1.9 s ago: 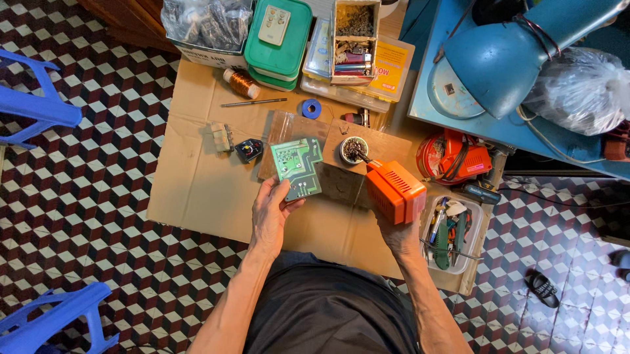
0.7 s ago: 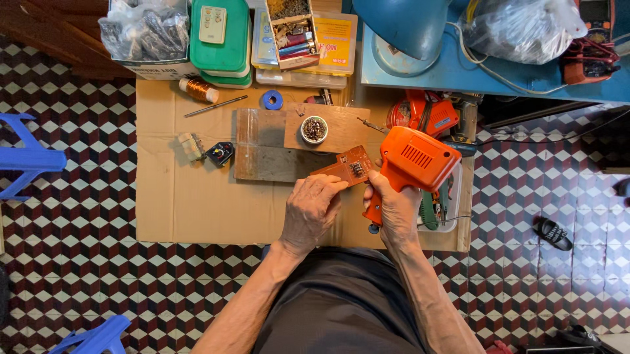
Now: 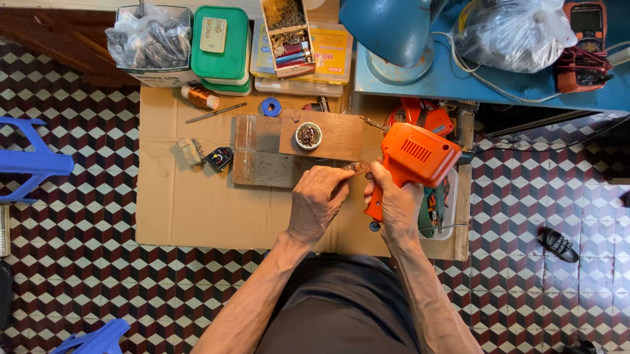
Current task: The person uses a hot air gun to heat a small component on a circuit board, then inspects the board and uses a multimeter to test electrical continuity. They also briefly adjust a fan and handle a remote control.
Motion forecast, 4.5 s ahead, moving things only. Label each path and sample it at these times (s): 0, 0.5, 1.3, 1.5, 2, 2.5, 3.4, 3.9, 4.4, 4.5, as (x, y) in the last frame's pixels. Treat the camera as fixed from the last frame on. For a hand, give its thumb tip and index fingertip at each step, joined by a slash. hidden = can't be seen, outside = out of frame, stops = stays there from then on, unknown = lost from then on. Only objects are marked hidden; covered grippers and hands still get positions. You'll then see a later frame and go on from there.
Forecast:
green and brown circuit board: (354, 168) (357, 93) (348, 91) (350, 92) (355, 97) (368, 94) (365, 115) (366, 109) stops
orange soldering gun: (415, 158) (440, 168) (438, 160) (438, 161) (463, 202) (440, 192) (422, 161) stops
left hand: (348, 183)/(349, 172) (345, 108)/(345, 99) (348, 97)/(345, 91) (349, 99)/(345, 93) (351, 100)/(349, 93) (357, 104)/(355, 97) (357, 116)/(359, 108) (358, 112)/(358, 103) stops
right hand: (375, 165)/(378, 161) (397, 175)/(397, 178) (397, 171)/(406, 162) (397, 172)/(406, 163) (462, 219)/(483, 212) (454, 187)/(470, 179) (374, 115)/(371, 120) (377, 108)/(374, 111) stops

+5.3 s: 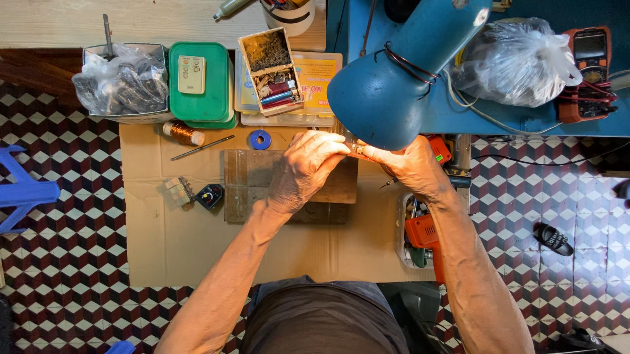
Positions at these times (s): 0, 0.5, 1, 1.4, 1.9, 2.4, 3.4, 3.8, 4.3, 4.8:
green and brown circuit board: (355, 149) (354, 149) (353, 149) (352, 149) (350, 159) (353, 167) (351, 169) (354, 173) stops
left hand: (344, 156)/(344, 147) (343, 156)/(343, 147) (342, 156)/(343, 148) (343, 156)/(344, 148) (338, 154)/(337, 147) (323, 145)/(342, 144) (328, 151)/(338, 146) (328, 155)/(340, 154) (327, 156)/(340, 152) (333, 164)/(342, 152)
right hand: (367, 149)/(363, 141) (367, 149)/(362, 144) (366, 150)/(363, 144) (366, 150)/(363, 144) (380, 144)/(373, 140) (378, 145)/(370, 139) (368, 139)/(357, 139) stops

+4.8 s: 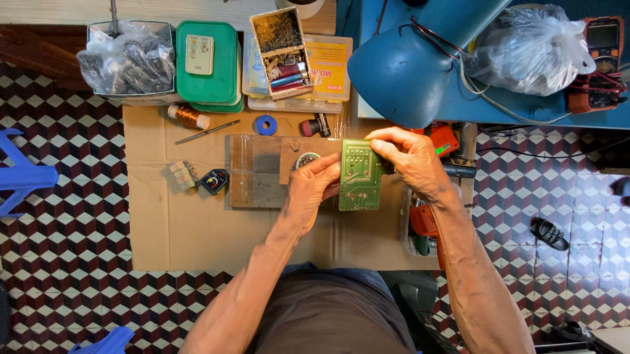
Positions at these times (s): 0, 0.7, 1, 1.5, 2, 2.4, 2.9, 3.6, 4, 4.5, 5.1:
green and brown circuit board: (361, 175) (358, 180) (359, 183) (351, 188) (294, 161) (343, 180) (365, 168) (356, 165) (356, 164) (357, 165) (372, 176)
orange soldering gun: (423, 220) (423, 220) (423, 220) (423, 220) (449, 212) (450, 221) (472, 222) (423, 202) (416, 200) (416, 202) (455, 210)
left hand: (338, 165)/(346, 154) (330, 166)/(343, 159) (331, 168)/(341, 161) (325, 175)/(333, 169) (266, 175)/(269, 161) (317, 185)/(323, 176) (345, 180)/(345, 175) (336, 179)/(337, 172) (335, 178)/(337, 173) (338, 180)/(340, 174) (349, 185)/(353, 175)
right hand: (374, 143)/(367, 141) (370, 146)/(362, 147) (367, 148)/(360, 149) (356, 153)/(348, 151) (439, 245)/(464, 230) (448, 244)/(466, 228) (413, 223)/(412, 221) (385, 214)/(386, 210) (381, 213)/(383, 207) (382, 214)/(384, 210) (453, 226)/(476, 222)

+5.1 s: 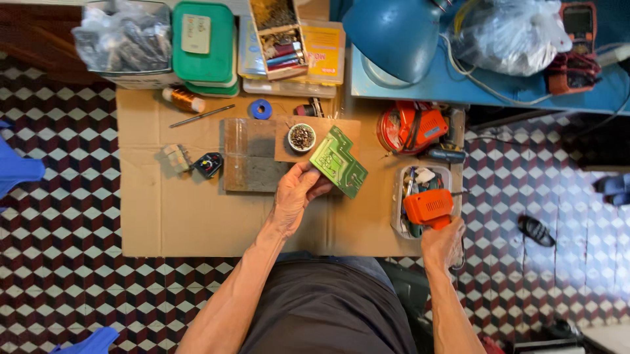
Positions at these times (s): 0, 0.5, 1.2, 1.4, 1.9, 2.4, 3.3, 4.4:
green and brown circuit board: (339, 162) (355, 174) (345, 154) (345, 153) (347, 154) (344, 147) stops
orange soldering gun: (429, 206) (404, 202) stops
left hand: (315, 169)/(321, 162) (318, 172)/(329, 162) (315, 151)/(325, 138) (316, 152)/(325, 139) (318, 153)/(327, 141) (312, 144)/(317, 134) stops
right hand: (428, 223)/(450, 219) (397, 188)/(373, 181) (358, 170)/(348, 157) (357, 168)/(348, 155) (358, 171)/(348, 158) (355, 165)/(347, 153) (357, 164)/(349, 155) (355, 168)/(347, 159)

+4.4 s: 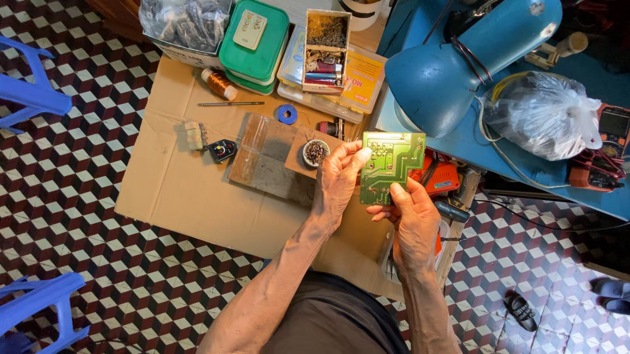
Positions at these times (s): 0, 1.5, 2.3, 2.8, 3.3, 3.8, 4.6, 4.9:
green and brown circuit board: (391, 167) (394, 165) (394, 166) (394, 166) (396, 165) (396, 165) (378, 166) (361, 165)
left hand: (366, 152)/(371, 144) (362, 154)/(373, 144) (363, 155)/(371, 143) (366, 156)/(372, 143) (369, 158)/(374, 141) (368, 159)/(373, 143) (338, 162)/(339, 146) (280, 142)/(278, 133)
right hand: (398, 188)/(389, 177) (401, 184)/(392, 174) (402, 184)/(393, 175) (401, 185)/(393, 175) (398, 186)/(391, 176) (398, 187)/(392, 176) (385, 186)/(380, 173) (367, 181)/(364, 172)

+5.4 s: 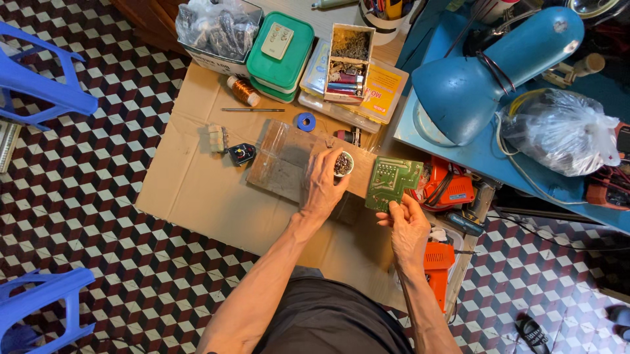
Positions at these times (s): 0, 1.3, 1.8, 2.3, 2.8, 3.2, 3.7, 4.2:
green and brown circuit board: (393, 183) (370, 175) (373, 180) stops
tiny wire-lead component: hidden (321, 139) (342, 178) (372, 212) (376, 212) (374, 212) stops
left hand: (346, 172)/(339, 146) (318, 143)/(315, 140) (334, 182)/(333, 179) (372, 221)/(370, 211) (370, 218)/(372, 212) (368, 220)/(370, 216) stops
right hand: (394, 202)/(396, 192) (373, 200)/(380, 190) (388, 208)/(386, 200) (380, 215)/(375, 209) (384, 215)/(380, 208) (383, 215)/(377, 210) (382, 216)/(375, 213) (379, 218)/(373, 217)

